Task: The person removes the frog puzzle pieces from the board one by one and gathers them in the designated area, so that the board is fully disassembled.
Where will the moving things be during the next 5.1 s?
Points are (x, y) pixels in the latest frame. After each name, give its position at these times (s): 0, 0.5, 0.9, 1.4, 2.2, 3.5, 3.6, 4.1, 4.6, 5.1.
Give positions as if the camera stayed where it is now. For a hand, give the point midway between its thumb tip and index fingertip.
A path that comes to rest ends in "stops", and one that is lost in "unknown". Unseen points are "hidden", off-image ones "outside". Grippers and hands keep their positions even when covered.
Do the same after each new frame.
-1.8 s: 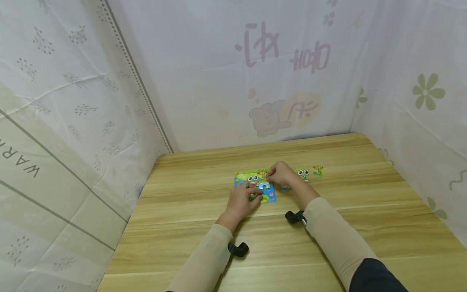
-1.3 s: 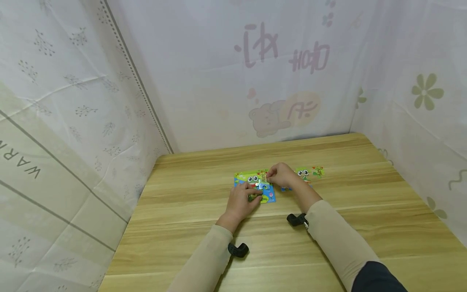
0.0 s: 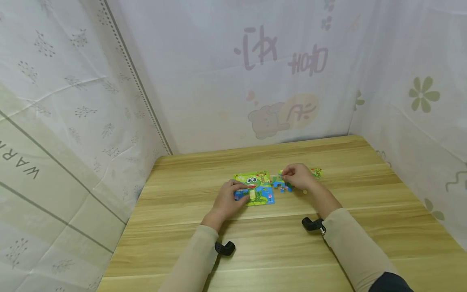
blue and green puzzle piece: (278, 182) (287, 181) (298, 182) (308, 183) (322, 185) stops
left hand: (244, 194) (233, 196) stops
right hand: (278, 178) (288, 174) (299, 176) (309, 177) (324, 181) (323, 182) (323, 183) (318, 180) (296, 178) (271, 180)

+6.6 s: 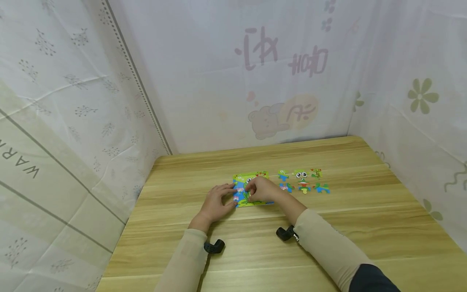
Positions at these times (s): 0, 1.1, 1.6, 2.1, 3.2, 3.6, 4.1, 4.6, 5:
lotus corner puzzle piece: (241, 200) (242, 199) (241, 198) (242, 197) (247, 196) (252, 195) (263, 194) (274, 195) (280, 197)
right hand: (241, 199) (242, 198) (243, 196) (244, 193) (248, 192) (253, 191) (263, 192) (274, 194) (280, 196)

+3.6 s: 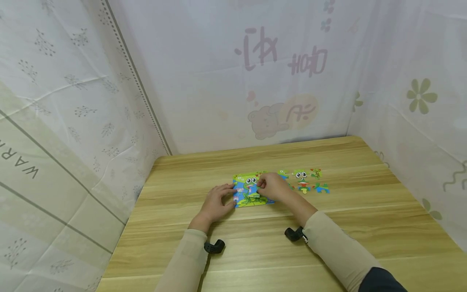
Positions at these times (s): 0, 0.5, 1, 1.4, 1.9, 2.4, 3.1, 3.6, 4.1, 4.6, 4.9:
lotus corner puzzle piece: (252, 195) (263, 194) (274, 195) (280, 197) (286, 200) (288, 202) stops
right hand: (253, 191) (263, 192) (274, 194) (280, 196) (285, 199) (286, 200) (287, 201) (286, 201) (281, 196) (268, 192) (261, 193)

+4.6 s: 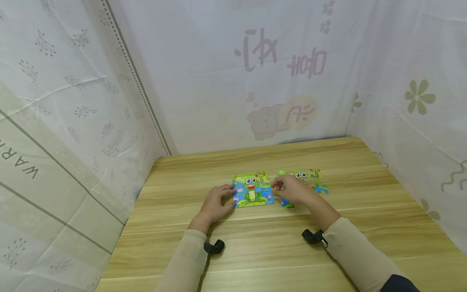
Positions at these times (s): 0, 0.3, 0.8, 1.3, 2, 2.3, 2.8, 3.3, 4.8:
frog belly puzzle piece: (252, 199) (252, 199) (252, 199) (252, 199) (252, 197) (252, 197) (252, 196) (253, 196) (261, 193)
right hand: (268, 192) (260, 194) (247, 195) (246, 198) (251, 199) (252, 199) (252, 197) (253, 196) (261, 194)

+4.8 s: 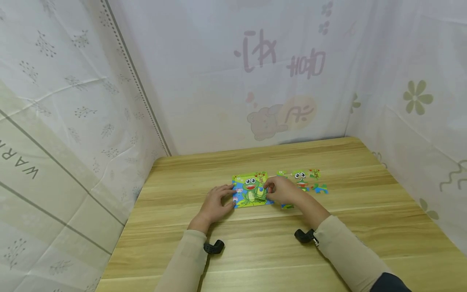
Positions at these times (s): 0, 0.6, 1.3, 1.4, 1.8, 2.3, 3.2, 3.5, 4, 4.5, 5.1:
frog belly puzzle piece: (260, 194) (274, 192) (291, 193) (294, 194) (299, 195) (303, 198) (304, 201) stops
right hand: (261, 195) (275, 194) (292, 195) (295, 195) (302, 196) (307, 200) (310, 202) (310, 202) (310, 202) (305, 200) (287, 194)

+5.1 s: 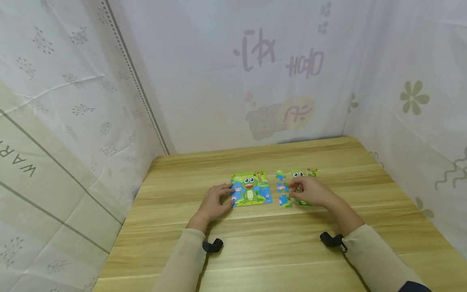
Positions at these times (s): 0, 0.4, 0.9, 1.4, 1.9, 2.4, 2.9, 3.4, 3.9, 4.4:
right hand: (285, 193) (267, 191) (258, 195) (255, 196) (254, 195) (254, 197) (254, 197) (255, 192) (258, 191) (259, 190)

